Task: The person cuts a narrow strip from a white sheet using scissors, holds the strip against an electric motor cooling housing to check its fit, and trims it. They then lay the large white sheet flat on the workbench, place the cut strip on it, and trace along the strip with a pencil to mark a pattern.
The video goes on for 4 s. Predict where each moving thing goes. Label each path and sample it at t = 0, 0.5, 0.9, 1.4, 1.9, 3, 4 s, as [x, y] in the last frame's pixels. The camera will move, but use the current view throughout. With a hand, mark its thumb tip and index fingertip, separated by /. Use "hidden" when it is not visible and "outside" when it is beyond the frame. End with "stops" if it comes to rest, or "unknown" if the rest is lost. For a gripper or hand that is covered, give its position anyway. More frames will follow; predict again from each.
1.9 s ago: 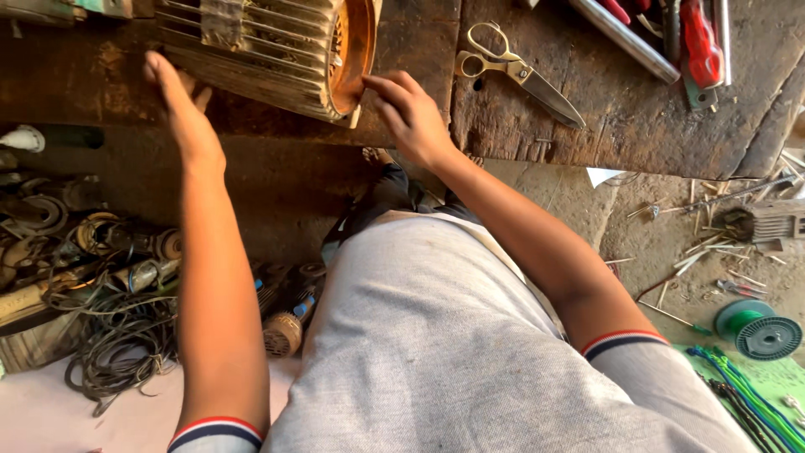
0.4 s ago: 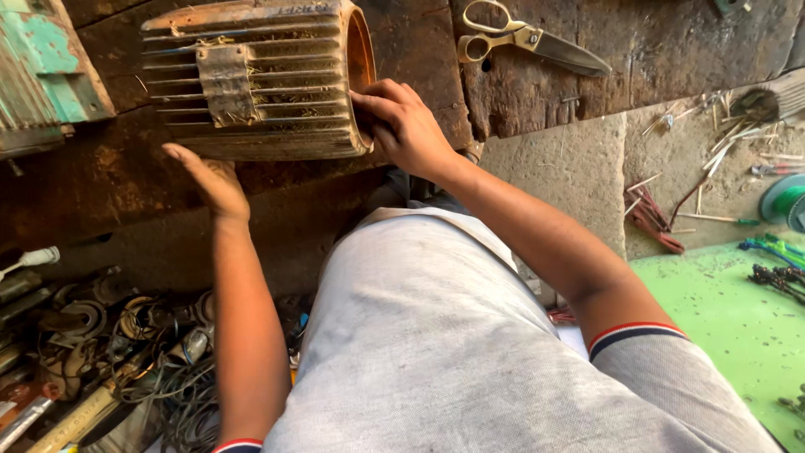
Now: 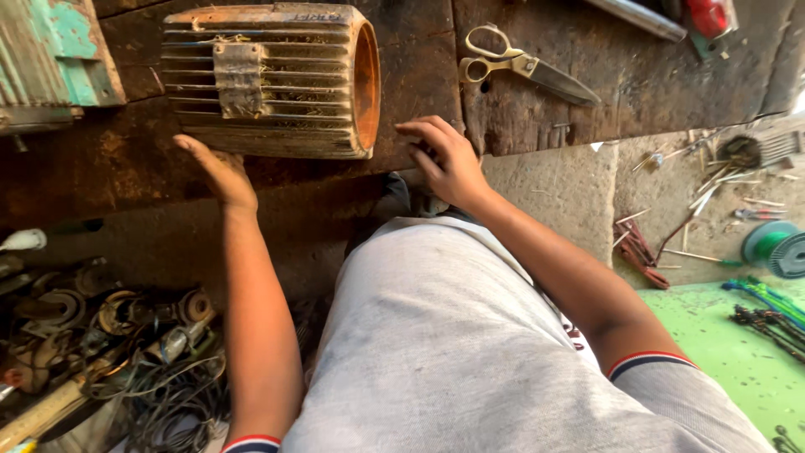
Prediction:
left hand: [170, 140]/[173, 119] [178, 138]/[181, 128] [169, 139]/[163, 132] [166, 149]/[169, 139] [164, 160]/[172, 137] [149, 158]/[151, 128] [166, 155]/[172, 119]
right hand: [413, 150]/[401, 128] [474, 131]/[465, 116] [470, 147]/[462, 135] [479, 134]/[479, 135] [496, 113]/[488, 115] [507, 210]/[507, 217] [478, 120]/[489, 122]

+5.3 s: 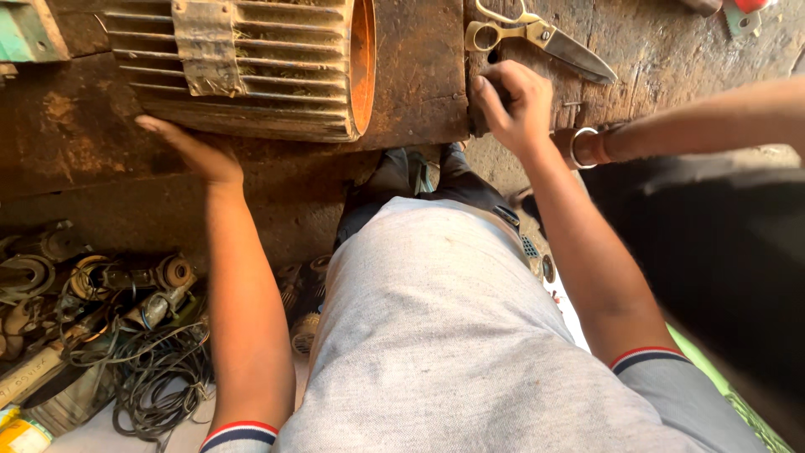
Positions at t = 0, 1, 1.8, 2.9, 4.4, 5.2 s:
finned motor housing: [239, 65] [236, 55] [270, 49] [420, 44] [265, 39] [300, 37]
narrow white strip: hidden hidden hidden hidden [342, 101] [439, 120]
left hand: [125, 123]/[133, 102] [128, 120]/[119, 99] [221, 70]/[214, 50] [306, 79]/[289, 43] [193, 123]/[206, 117] [240, 43]/[257, 59]
right hand: [477, 79]/[482, 81] [360, 108]/[339, 68] [377, 85]/[365, 61] [492, 74]/[498, 50] [362, 177]/[356, 116] [357, 70]/[347, 34]

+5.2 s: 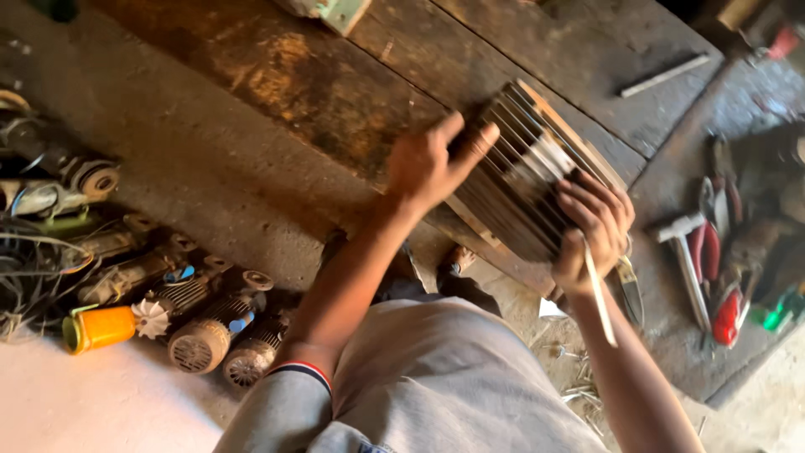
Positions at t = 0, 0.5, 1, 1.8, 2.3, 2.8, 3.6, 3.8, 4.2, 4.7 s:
finned motor housing: [538, 176] [439, 146] [288, 79] [278, 69] [306, 81] [314, 80] [302, 66] stops
narrow white strip: [599, 292] [523, 249] [372, 159] [365, 115] [413, 86] [417, 53] [548, 149] [602, 89] [641, 105] [686, 192]
brass-handled scissors: [628, 279] [628, 279] [628, 279] [628, 279] [628, 279] [628, 279] [628, 279] [609, 252] [612, 276] [612, 273]
short metal rod: [664, 76] [664, 76] [664, 76] [664, 76] [664, 76] [664, 76] [664, 76] [664, 76] [666, 92] [748, 179]
left hand: [485, 139]/[462, 144] [358, 133]/[351, 168] [163, 86]/[197, 129] [178, 115]/[207, 127] [233, 130]/[244, 138] [255, 128]/[237, 139] [549, 167]/[556, 161] [595, 105]/[600, 74] [639, 110]/[638, 81] [676, 215]/[690, 177]
right hand: [573, 228]/[563, 198] [479, 189]/[461, 170] [328, 107]/[306, 93] [306, 77]/[290, 62] [339, 52]/[332, 50] outside [533, 237]/[548, 221] [577, 270]/[602, 251] [585, 299]/[608, 284] [590, 301]/[614, 288]

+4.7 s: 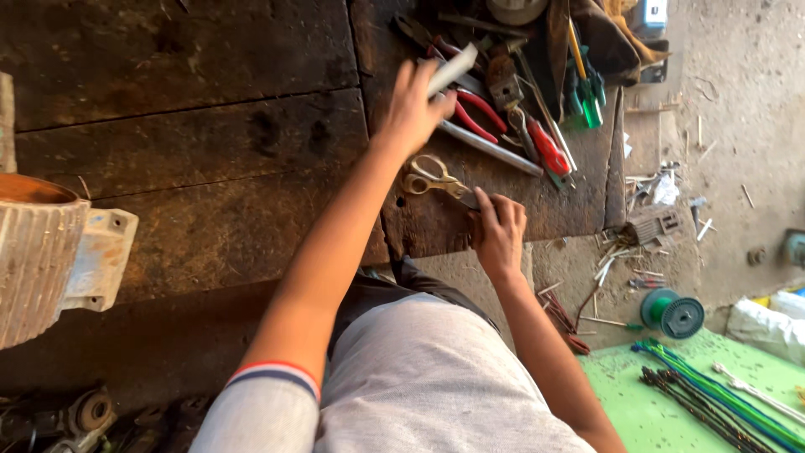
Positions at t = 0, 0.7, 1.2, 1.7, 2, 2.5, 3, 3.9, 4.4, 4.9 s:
narrow white strip: [449, 72] [470, 91] [384, 256] [331, 249] [303, 253] [286, 240] [302, 222] [322, 242] [334, 248] [343, 236]
brass-handled scissors: [450, 186] [500, 157] stops
left hand: [459, 96]/[441, 57] [480, 105]/[448, 83] [390, 258]/[390, 251] [293, 243]/[287, 239] [263, 247]/[247, 246] [219, 249]/[221, 244] [234, 239]/[237, 232] [258, 275]/[259, 265] [271, 286]/[276, 274] [281, 270]/[278, 255]
right hand: [475, 214]/[478, 190] [520, 183]/[526, 162] [406, 261]/[402, 237] [376, 255]/[384, 243] [350, 265]/[368, 255] [350, 235]/[348, 230] [379, 209]/[370, 200] [402, 229]/[394, 210] [405, 216]/[400, 222] [418, 208]/[410, 215]

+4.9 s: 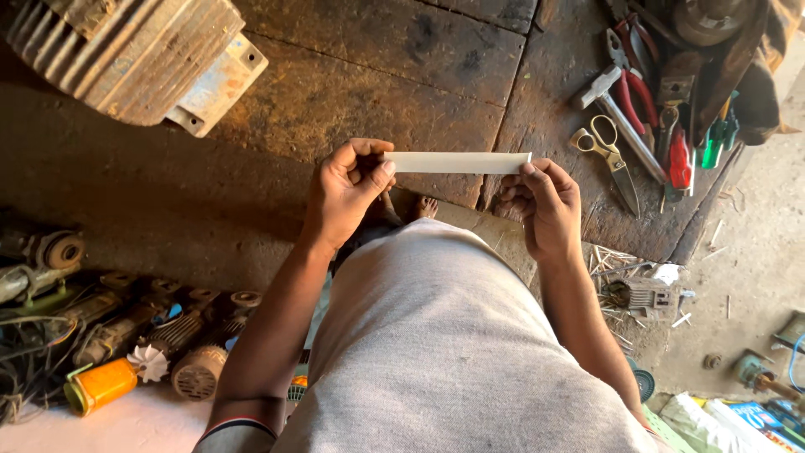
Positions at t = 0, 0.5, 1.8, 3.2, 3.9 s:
narrow white strip: [455, 162] [447, 161] [419, 154] [407, 166] [303, 135]
left hand: [391, 167]/[392, 152] [380, 158]/[376, 152] [364, 133]/[368, 130] [372, 158]/[389, 149] [297, 100]/[318, 115]
right hand: [530, 167]/[519, 171] [512, 177]/[505, 173] [477, 182]/[472, 174] [471, 174]/[466, 167] [474, 171]/[471, 162]

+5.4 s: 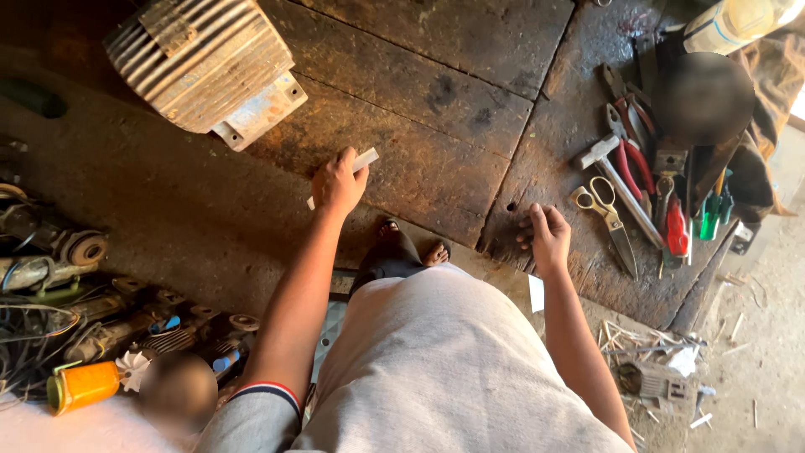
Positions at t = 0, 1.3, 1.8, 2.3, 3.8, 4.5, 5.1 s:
narrow white strip: [346, 176] hidden hidden hidden [370, 122] [372, 174] [410, 149]
large white sheet: hidden outside [52, 169] [234, 155] [571, 169] [539, 184] [473, 165]
left hand: [365, 160]/[352, 160] outside unknown
right hand: [535, 205]/[528, 214] [534, 203]/[529, 212] [530, 204]/[523, 211] [524, 200]/[516, 210] [574, 288]/[582, 264] [701, 275]/[760, 315] [411, 230]/[401, 215]

